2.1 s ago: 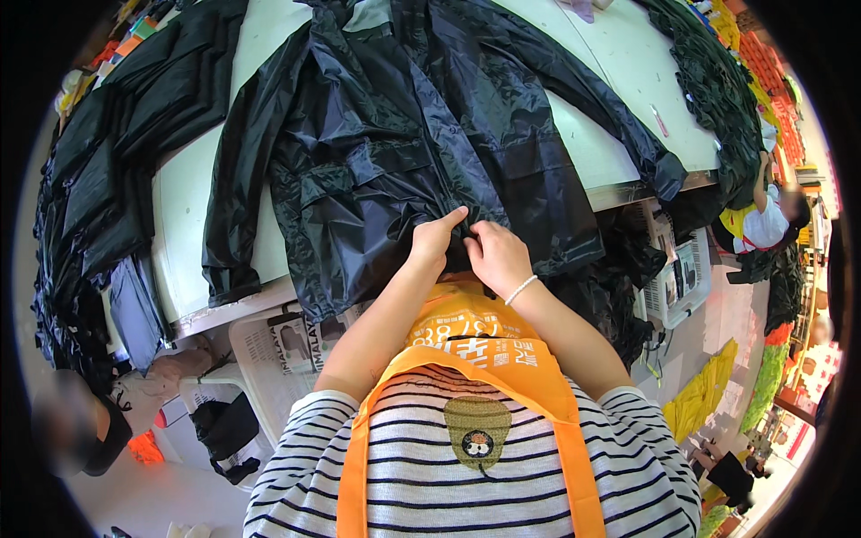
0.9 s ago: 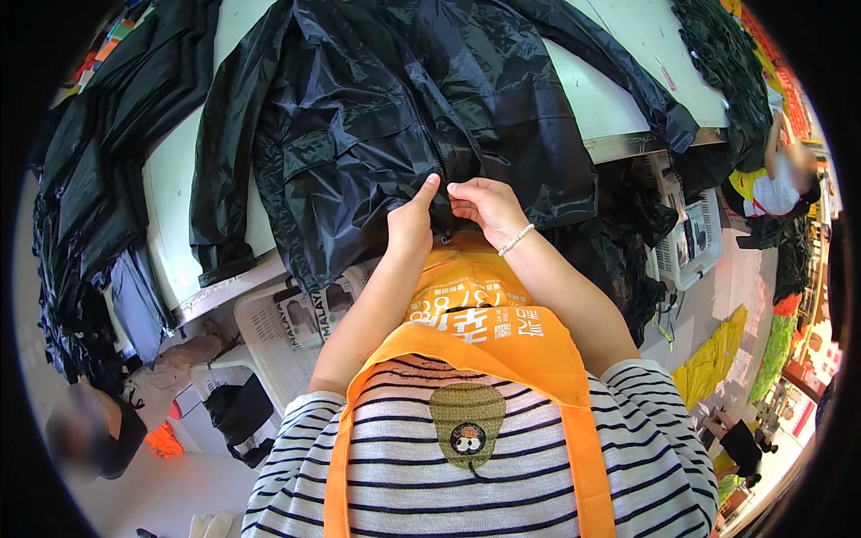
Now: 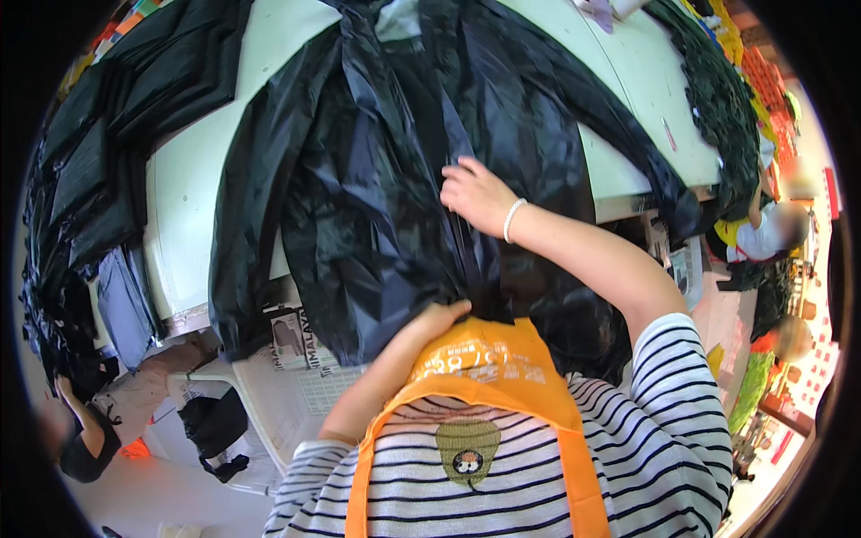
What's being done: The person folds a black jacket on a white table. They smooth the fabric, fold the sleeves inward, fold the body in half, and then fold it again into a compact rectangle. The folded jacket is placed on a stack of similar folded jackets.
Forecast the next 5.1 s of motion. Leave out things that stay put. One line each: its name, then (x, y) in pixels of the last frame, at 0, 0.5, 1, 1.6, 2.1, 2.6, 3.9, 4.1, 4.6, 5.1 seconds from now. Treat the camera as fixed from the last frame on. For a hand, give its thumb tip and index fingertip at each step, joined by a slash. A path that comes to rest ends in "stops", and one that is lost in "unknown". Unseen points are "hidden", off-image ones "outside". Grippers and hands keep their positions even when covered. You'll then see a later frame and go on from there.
black jacket: (430, 175) (413, 158) (419, 105) (424, 94) (425, 93) (427, 128) (419, 147) (408, 150) (413, 126) (421, 118)
left hand: (472, 302)/(456, 303) (465, 327)/(454, 337) (380, 72)/(365, 78) (382, 49)/(383, 59) (386, 54)/(379, 50) (410, 157)/(384, 172) (412, 201)/(388, 174) (383, 263)/(348, 236) (327, 184)/(294, 161) (398, 127)/(376, 144)
right hand: (454, 205)/(454, 201) (410, 26)/(413, 23) (420, 47)/(419, 44) (390, 52)/(396, 51) (394, 53)/(396, 50) (423, 145)/(438, 143) (419, 162)/(426, 168) (474, 188)/(485, 150) (491, 110)/(499, 78) (447, 96)/(457, 85)

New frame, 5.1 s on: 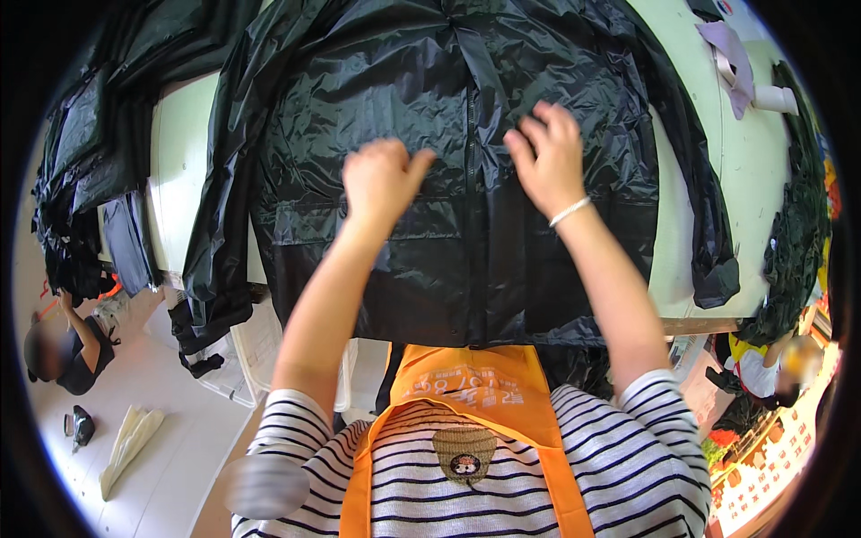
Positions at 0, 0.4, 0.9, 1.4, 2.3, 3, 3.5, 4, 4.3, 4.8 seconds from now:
black jacket: (464, 155) (462, 145) (453, 155) (450, 174) (456, 203) (480, 167) (504, 207) (402, 410) (341, 498) (501, 497)
left hand: (431, 157)/(399, 168) (449, 167)/(426, 172) (451, 169)/(440, 177) (438, 334)/(443, 347) (461, 332)/(461, 325) (436, 318)/(434, 307) (455, 342)/(460, 354) outside outside outside
right hand: (508, 138)/(528, 123) (468, 180)/(467, 170) (443, 187)/(463, 178) (456, 178)/(467, 162) (470, 342)/(468, 334) (524, 287)/(517, 277) (635, 172)/(632, 131) (528, 267)/(526, 262) (522, 301)/(524, 292) (662, 486)/(671, 478)

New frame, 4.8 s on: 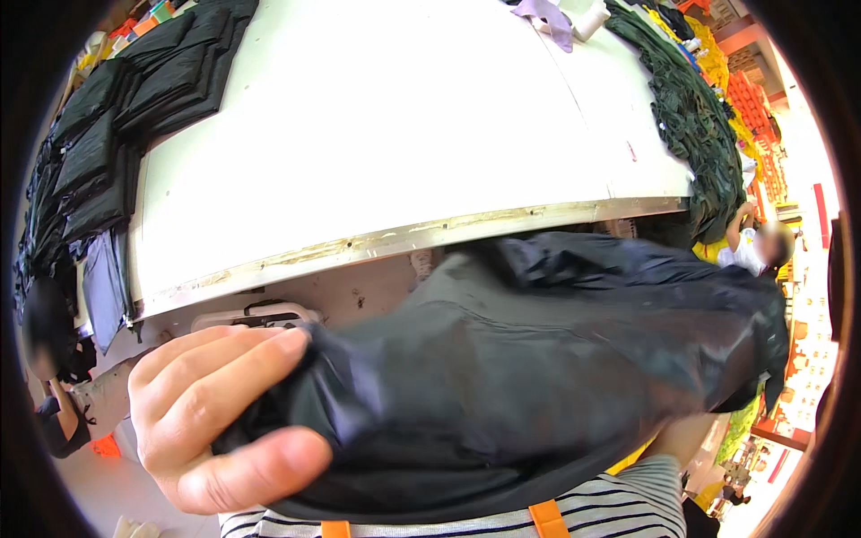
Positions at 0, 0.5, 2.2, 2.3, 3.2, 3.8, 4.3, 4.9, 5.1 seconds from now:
black jacket: (518, 377) (439, 69) (298, 148) (314, 159) (339, 147) (384, 127) (389, 149) (381, 150) (393, 168)
left hand: (326, 448)/(324, 426) (317, 380)/(304, 366) (169, 265)/(171, 274) (163, 265)/(163, 274) (227, 236)/(204, 220) (231, 232)/(196, 233) (219, 314)/(234, 324) (231, 313)/(244, 319) (248, 338)/(257, 347)
right hand: (709, 329)/(710, 321) outside (394, 111)/(386, 90) (393, 111)/(386, 90) (471, 159)/(484, 134) (566, 141)/(574, 141) (586, 153)/(588, 143) (573, 210)/(576, 185) (583, 233)/(577, 218)

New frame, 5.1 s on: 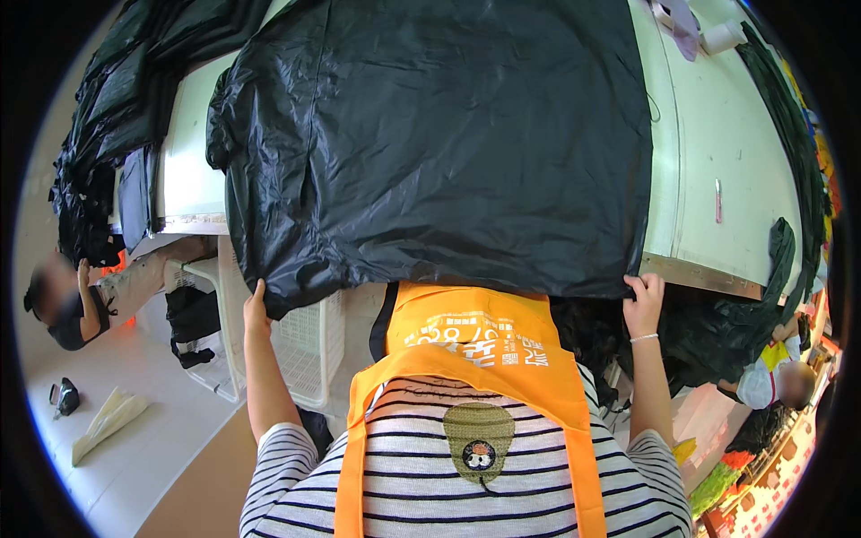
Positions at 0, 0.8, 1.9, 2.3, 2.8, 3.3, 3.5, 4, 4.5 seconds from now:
black jacket: (444, 148) (424, 86) (404, 121) (411, 92) (448, 79) (464, 75) (457, 68) (451, 86) (451, 97)
left hand: (259, 278)/(268, 285) (241, 148)/(230, 146) (253, 171)/(237, 185) (249, 180)/(238, 184) (403, 97)/(398, 61) (400, 105)/(393, 67) (389, 90)/(380, 55) (327, 31)/(298, 29) (256, 159)/(241, 132)
right hand: (630, 295)/(631, 278) (692, 166)/(672, 171) (321, 260)/(342, 274) (582, 104)/(610, 103) (658, 117)/(656, 139) (652, 117)/(652, 137) (653, 103)/(657, 109) (572, 12)/outside (616, 161)/(603, 112)

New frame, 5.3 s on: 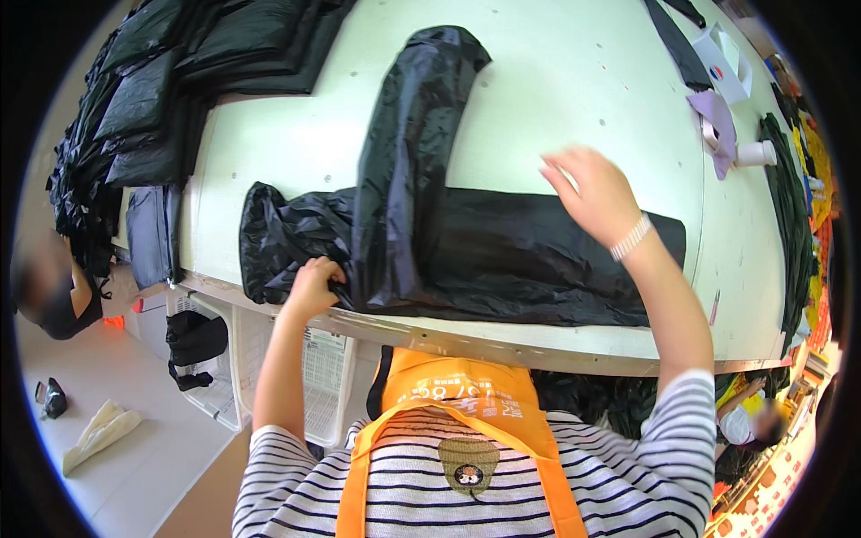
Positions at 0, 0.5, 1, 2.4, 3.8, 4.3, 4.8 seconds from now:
black jacket: (451, 256) (388, 253) (471, 265) (451, 271) (515, 247) (496, 246) (405, 228)
left hand: (332, 294)/(339, 281) (348, 297)/(353, 283) (345, 286)/(343, 276) (270, 238)/(271, 234) (551, 255)/(550, 207) (568, 246)/(567, 206) (454, 195)/(464, 203)
right hand: (541, 172)/(545, 169) (463, 61)/(481, 49) (664, 339)/(668, 331) (779, 420)/(778, 415) (655, 242)/(662, 230) (648, 262)/(650, 241) (449, 239)/(471, 198)

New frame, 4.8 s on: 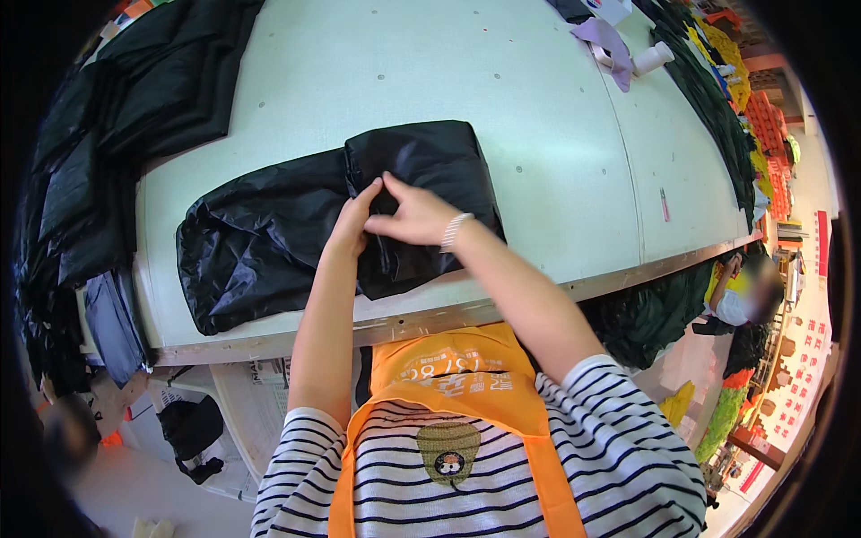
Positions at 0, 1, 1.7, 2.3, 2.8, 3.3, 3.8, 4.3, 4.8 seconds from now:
black jacket: (343, 226) (343, 220) (310, 236) (329, 255) (308, 303) (304, 236) (313, 237) (305, 237) (373, 197)
folded black garment: (70, 186) (70, 186) (70, 186) (68, 206) (128, 201) (404, 212) (396, 205) (385, 207) hidden
left hand: (378, 180)/(389, 187) (404, 208)/(367, 160) (380, 245)/(365, 191) (416, 242)/(395, 186) (380, 224)/(376, 190) (335, 232)/(330, 200) (254, 217)/(232, 204) (208, 322)/(222, 325) (396, 263)/(379, 253)
right hand: (385, 217)/(393, 177) (434, 159)/(435, 134) (395, 141)/(402, 131) (92, 169)/(104, 176) (214, 176)/(205, 184) (493, 203)/(497, 206) (424, 207)/(414, 171) (407, 239)/(383, 200) (411, 223)/(392, 191)

